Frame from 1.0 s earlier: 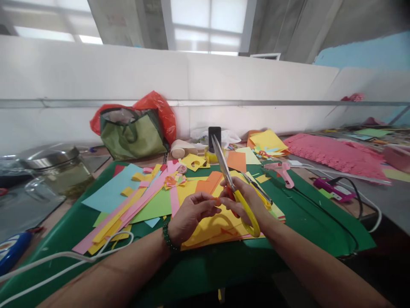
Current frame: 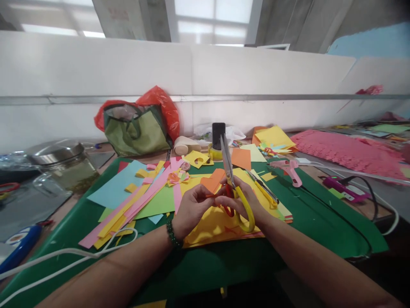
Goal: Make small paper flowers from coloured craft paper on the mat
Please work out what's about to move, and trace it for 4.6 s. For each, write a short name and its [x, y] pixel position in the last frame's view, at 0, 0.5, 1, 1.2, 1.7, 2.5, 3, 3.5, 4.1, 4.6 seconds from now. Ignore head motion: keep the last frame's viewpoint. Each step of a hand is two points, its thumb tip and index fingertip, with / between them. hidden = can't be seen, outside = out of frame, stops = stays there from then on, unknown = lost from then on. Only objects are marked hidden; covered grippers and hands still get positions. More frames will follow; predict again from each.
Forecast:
large scissors with yellow and red handles: [233, 188] [234, 185] [231, 192] [232, 190] [236, 185] [238, 187] [230, 199] [231, 192] stops
small folded orange paper flower cutout: [213, 185] [217, 195] [216, 194] [216, 194] [218, 196] [216, 195] [217, 199] [218, 196] stops
left hand: [223, 199]/[211, 199] [223, 195]/[211, 189] [223, 195]/[222, 201] [222, 195]/[219, 199] [220, 195]/[214, 198] [219, 195]/[212, 196] [221, 199]/[219, 202] [225, 202]/[221, 201] [225, 200]/[216, 202] [222, 195]/[214, 194]
right hand: [215, 198]/[222, 185] [220, 196]/[224, 185] [215, 199]/[221, 187] [215, 199]/[221, 187] [222, 193]/[224, 184] [226, 197]/[225, 183] [219, 202]/[222, 190] stops

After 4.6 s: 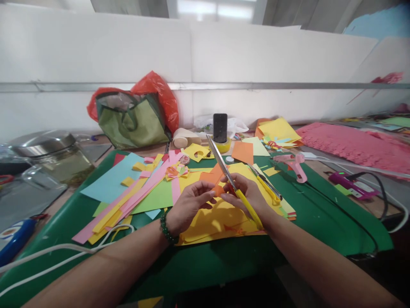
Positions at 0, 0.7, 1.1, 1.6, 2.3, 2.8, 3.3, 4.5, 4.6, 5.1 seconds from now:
large scissors with yellow and red handles: [234, 187] [235, 188] [234, 188] [234, 187] [233, 195] [240, 184] [236, 185] [236, 187] [235, 187] [240, 191]
small folded orange paper flower cutout: [218, 191] [218, 193] [219, 192] [219, 193] [218, 197] [217, 190] [218, 194] [218, 196] [218, 197] [219, 199]
left hand: [222, 191]/[214, 189] [222, 194]/[216, 193] [224, 201]/[225, 188] [223, 197]/[219, 193] [222, 192]/[219, 203] [222, 192]/[212, 193] [222, 192]/[214, 198] [227, 196]/[221, 201] [226, 195]/[221, 201] [224, 196]/[221, 207]

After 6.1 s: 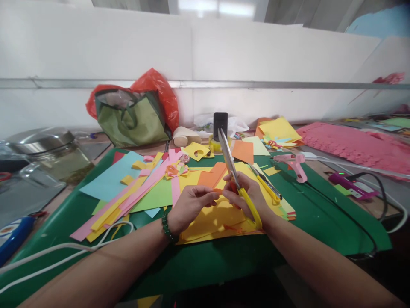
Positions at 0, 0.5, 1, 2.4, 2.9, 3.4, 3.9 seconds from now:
large scissors with yellow and red handles: [238, 185] [240, 186] [283, 205] [258, 243] [260, 244] stops
small folded orange paper flower cutout: [218, 192] [217, 194] [213, 187] [221, 201] stops
left hand: [224, 194]/[219, 200] [225, 194]/[221, 199] [221, 189]/[217, 192] [228, 203]/[224, 204] [229, 205]/[223, 207] stops
right hand: [220, 191]/[225, 182] [219, 193]/[225, 183] [274, 202]/[255, 191] [262, 279]/[246, 243] [269, 283]/[251, 237] [268, 286]/[246, 237] [275, 286]/[252, 233]

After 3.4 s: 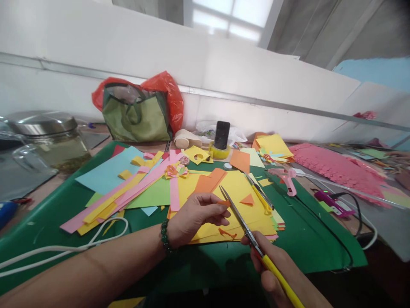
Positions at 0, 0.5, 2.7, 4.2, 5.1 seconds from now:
large scissors with yellow and red handles: [257, 247] [258, 248] hidden [269, 260] [269, 260]
small folded orange paper flower cutout: [224, 204] [224, 205] [226, 209] [225, 213] [225, 213]
left hand: [234, 208]/[225, 210] [233, 210]/[225, 211] [234, 212]/[227, 214] [231, 220]/[227, 220] [231, 220]/[226, 219]

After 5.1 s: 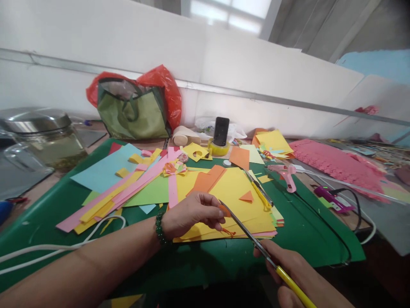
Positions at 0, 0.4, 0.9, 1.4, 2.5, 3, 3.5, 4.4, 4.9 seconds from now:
large scissors with yellow and red handles: [268, 258] [269, 258] [269, 257] [268, 256] [256, 214] [265, 195] [284, 200] [293, 199] [293, 199]
small folded orange paper flower cutout: [224, 210] [224, 210] [227, 210] [227, 210] [231, 220] [221, 204] [219, 193] [212, 187] [214, 186]
left hand: [229, 218]/[224, 217] [229, 218]/[225, 218] [234, 214]/[225, 216] [234, 215]/[226, 216] [239, 224]/[233, 227] [230, 205]/[224, 209] [224, 196]/[218, 197] [216, 185]/[215, 189] [217, 184]/[216, 189]
right hand: [282, 303]/[248, 242] [276, 305]/[247, 247] [283, 300]/[249, 244] [287, 297]/[252, 258] [236, 221]/[237, 207] [267, 203]/[264, 191] [290, 207]/[287, 196] [213, 184]/[215, 180] [215, 184]/[215, 179]

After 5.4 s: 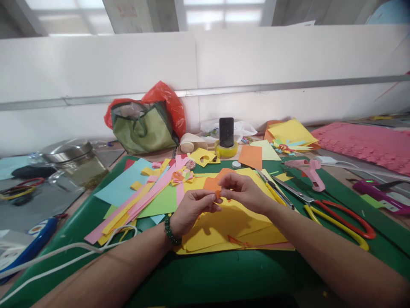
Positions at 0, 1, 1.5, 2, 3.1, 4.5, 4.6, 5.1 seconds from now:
left hand: [220, 194]/[221, 197] [226, 200]/[218, 202] [219, 194]/[209, 197] [223, 198]/[220, 193] [219, 197]/[216, 186] [215, 192]/[213, 187] [213, 189]/[213, 188] [218, 194]/[216, 197]
right hand: [218, 193]/[221, 188] [216, 198]/[219, 192] [219, 195]/[221, 185] [216, 193]/[218, 183] [220, 188]/[219, 179] stops

